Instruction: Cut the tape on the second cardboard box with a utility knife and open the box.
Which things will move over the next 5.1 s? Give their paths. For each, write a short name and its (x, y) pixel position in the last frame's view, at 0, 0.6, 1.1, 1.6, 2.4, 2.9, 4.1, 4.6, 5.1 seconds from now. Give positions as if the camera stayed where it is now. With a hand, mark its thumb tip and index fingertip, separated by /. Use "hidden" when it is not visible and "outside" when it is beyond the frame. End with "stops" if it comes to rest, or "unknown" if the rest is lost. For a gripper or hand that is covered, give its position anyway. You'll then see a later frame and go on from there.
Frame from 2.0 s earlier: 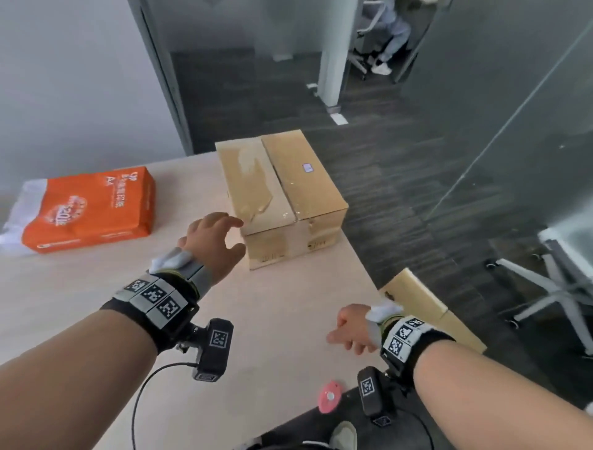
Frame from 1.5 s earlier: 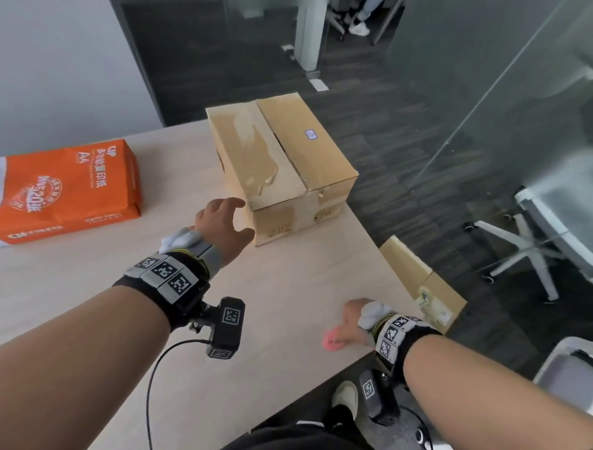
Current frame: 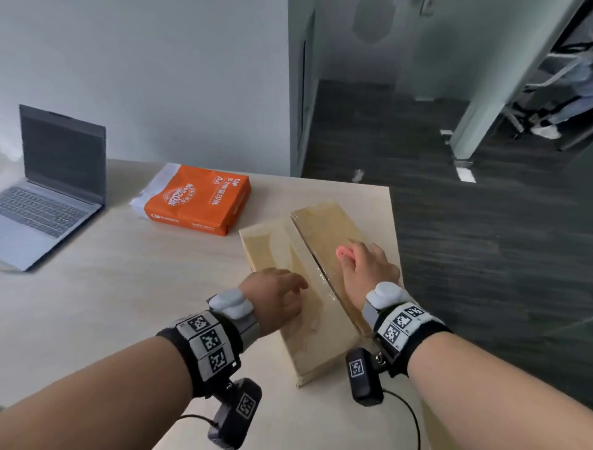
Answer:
taped brown cardboard box: (317, 286) (312, 328) (304, 327) (303, 321) (304, 320) (313, 326) (309, 296) stops
small pink utility knife: (344, 251) (315, 256) (265, 254) (255, 262) (262, 270) (304, 302) (357, 323) (387, 345) (396, 326)
left hand: (296, 297)/(305, 287) (263, 268)/(242, 277) (259, 266)/(243, 276) (252, 271)/(241, 278) (252, 273)/(247, 266) (250, 273)/(243, 266) (323, 275)/(301, 237) (325, 275)/(301, 237) (373, 387)/(370, 334)
right hand: (344, 252)/(346, 245) (318, 257)/(309, 259) (259, 251)/(270, 263) (252, 262)/(264, 264) (260, 268)/(268, 267) (306, 300)/(310, 303) (358, 320)/(371, 325) (386, 344)/(402, 351) (392, 326)/(394, 343)

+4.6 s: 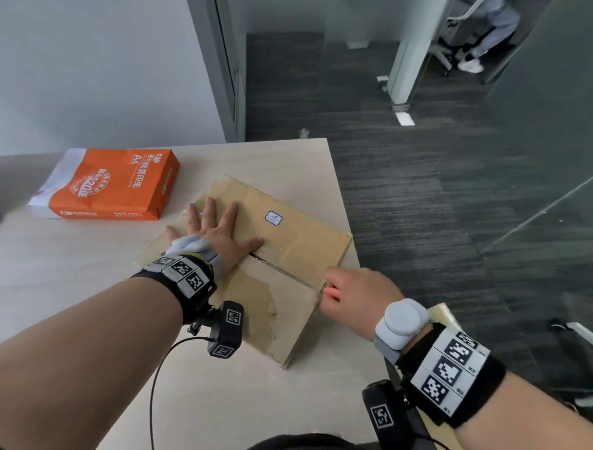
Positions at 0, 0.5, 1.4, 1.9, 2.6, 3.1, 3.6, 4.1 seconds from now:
taped brown cardboard box: (255, 264) (254, 260) (266, 254) (267, 252) (276, 260) (276, 258) (273, 259) (275, 263)
small pink utility knife: (331, 292) (338, 272) (356, 274) (349, 287) (364, 276) (364, 269) (362, 273) (360, 262)
left hand: (264, 237)/(236, 204) (321, 334)/(316, 285) (341, 326)/(324, 273) (345, 319)/(328, 272) (321, 264)/(350, 245) (324, 262)/(347, 246) (311, 270)/(330, 261) (228, 240)/(218, 215)
right hand: (331, 291)/(345, 294) (334, 272)/(339, 288) (349, 276)/(353, 292) (344, 293)/(350, 304) (359, 277)/(369, 288) (359, 266)/(364, 279) (355, 277)/(360, 287) (356, 255)/(358, 269)

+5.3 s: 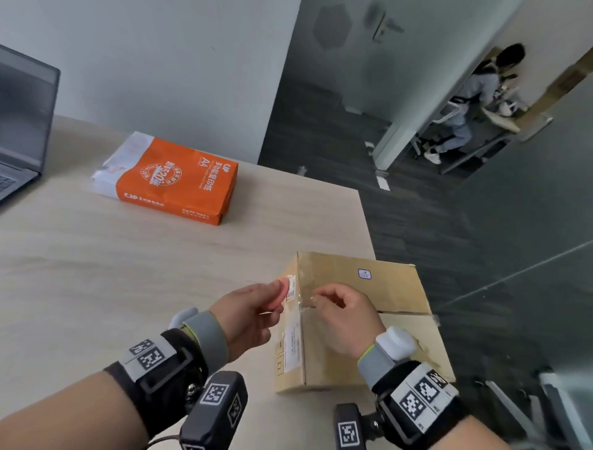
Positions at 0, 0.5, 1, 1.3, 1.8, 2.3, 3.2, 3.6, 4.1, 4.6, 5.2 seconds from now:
taped brown cardboard box: (357, 320) (352, 322) (353, 325) (356, 327) (354, 327) (352, 327) (351, 341) (353, 345) (351, 345) (350, 344) (365, 354)
small pink utility knife: (282, 289) (282, 295) (291, 300) (293, 303) (293, 309) (287, 327) (283, 306) (289, 318) (244, 329) (217, 344) (227, 352)
left hand: (284, 282)/(280, 294) (288, 290)/(280, 303) (299, 296)/(291, 301) (301, 301)/(291, 303) (298, 311)/(288, 312) (288, 325)/(278, 328) (286, 299)/(279, 307) (294, 318)/(286, 320) (256, 321)/(239, 336) (228, 343)/(212, 341) (349, 329)/(331, 309)
right hand: (314, 296)/(311, 296) (301, 340)/(322, 312) (297, 342)/(324, 332) (298, 341)/(326, 333) (298, 341)/(325, 333) (323, 302)/(329, 308) (321, 320)/(309, 279) (321, 326)/(309, 285) (321, 323)/(306, 278) (317, 325)/(306, 278) (364, 309)/(360, 317)

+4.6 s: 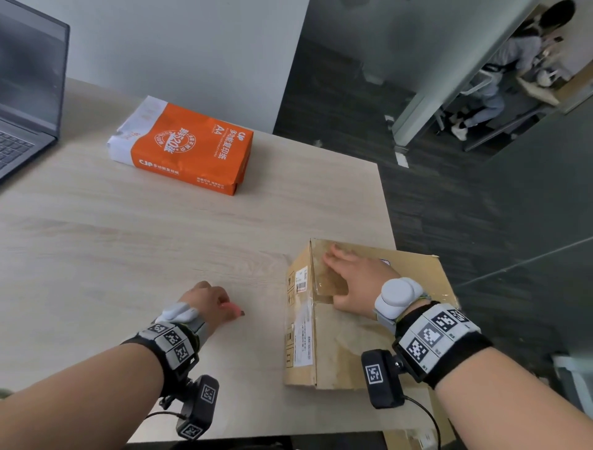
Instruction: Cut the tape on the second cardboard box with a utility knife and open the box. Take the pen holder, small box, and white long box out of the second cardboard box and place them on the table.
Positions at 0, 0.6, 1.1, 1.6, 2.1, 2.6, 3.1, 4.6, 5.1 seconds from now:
taped brown cardboard box: (366, 315) (370, 317) (412, 360) (379, 351) (366, 340) (370, 331) (368, 347) (358, 330) (361, 328)
small orange box: hidden hidden hidden (396, 322) (396, 322) (396, 322) (396, 322) (360, 287) (353, 271)
left hand: (243, 310)/(227, 307) (368, 299)/(348, 280) (418, 439)/(404, 420) (384, 436)/(384, 360) (357, 421)/(314, 324) (352, 424)/(308, 381) (343, 389)/(312, 338) (287, 282)/(290, 257) (292, 277)/(296, 259)
right hand: (333, 296)/(323, 249) (383, 281)/(377, 289) (532, 327)/(514, 334) (434, 404)/(428, 380) (424, 415)/(410, 374) (466, 444)/(450, 376) (433, 360)/(430, 358) (367, 285)/(359, 265) (328, 285)/(337, 278)

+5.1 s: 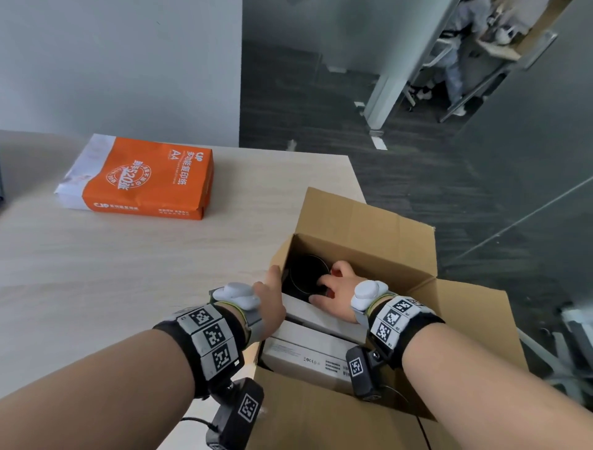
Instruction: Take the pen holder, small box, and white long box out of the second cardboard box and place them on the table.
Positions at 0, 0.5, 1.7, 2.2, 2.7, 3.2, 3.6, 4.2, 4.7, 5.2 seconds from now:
taped brown cardboard box: (357, 329) (354, 333) (359, 316) (359, 316) (359, 316) (359, 316) (359, 316) (359, 316) (359, 316) (374, 305)
black mesh pen holder: (307, 276) (308, 284) (115, 265) (98, 269) stops
small orange box: (334, 276) (332, 276) (160, 272) (164, 254) (175, 256) stops
bunch of long white boxes: (310, 345) (310, 345) (310, 345) (310, 345) (310, 345) (310, 345) (310, 347) (348, 318) (327, 239) (200, 199)
left hand: (268, 297)/(270, 277) (268, 302)/(270, 276) (123, 270)/(114, 238) (120, 280)/(81, 259) (146, 271)/(118, 240) (309, 410)/(305, 323) (307, 409)/(304, 312) (324, 388)/(322, 292) (312, 271)/(325, 183) (198, 215)/(170, 204)
right hand: (310, 296)/(321, 286) (311, 302)/(328, 301) (150, 268)/(118, 218) (170, 272)/(152, 244) (169, 202)/(166, 214) (342, 367)/(322, 313) (338, 397)/(302, 325) (364, 345)/(341, 276) (364, 277)/(321, 215) (292, 284)/(290, 246)

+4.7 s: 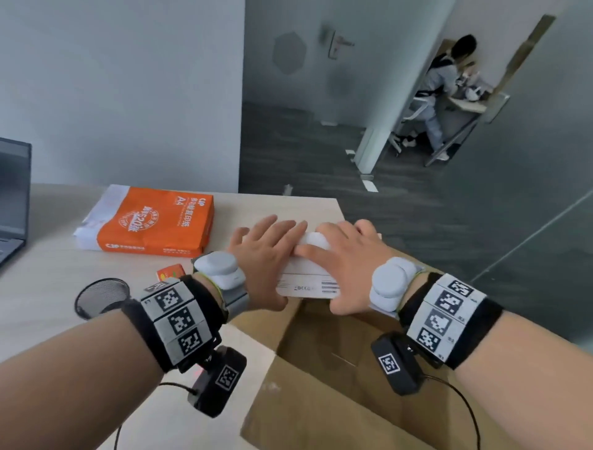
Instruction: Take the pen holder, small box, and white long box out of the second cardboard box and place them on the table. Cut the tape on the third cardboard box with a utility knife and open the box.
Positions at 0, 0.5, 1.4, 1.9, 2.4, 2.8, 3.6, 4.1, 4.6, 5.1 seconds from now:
taped brown cardboard box: (366, 366) (361, 337) (365, 346) (362, 348) (356, 341) (370, 335) (371, 330) (388, 353) (384, 351) (354, 323)
small pink utility knife: (215, 372) (215, 372) (215, 372) (215, 372) (221, 366) (228, 336) (350, 269) (349, 317) (376, 322) (351, 303)
bunch of long white boxes: (306, 269) (199, 238) (188, 285) (170, 287) stops
left hand: (293, 297)/(302, 222) (197, 251)/(173, 243) (204, 311)/(165, 280) (204, 318)/(205, 277) (224, 358)/(216, 358) (235, 339)/(233, 344) (376, 273)/(364, 278) (376, 325)/(365, 329) (397, 340)/(385, 342) (304, 288)/(300, 272)
right hand: (336, 300)/(298, 247) (279, 312)/(278, 279) (278, 316)/(276, 289) (280, 316)/(277, 290) (287, 313)/(311, 312) (301, 391)/(313, 383) (398, 406)/(391, 410) (431, 392)/(437, 409) (402, 325)/(400, 331) (353, 294)/(355, 303)

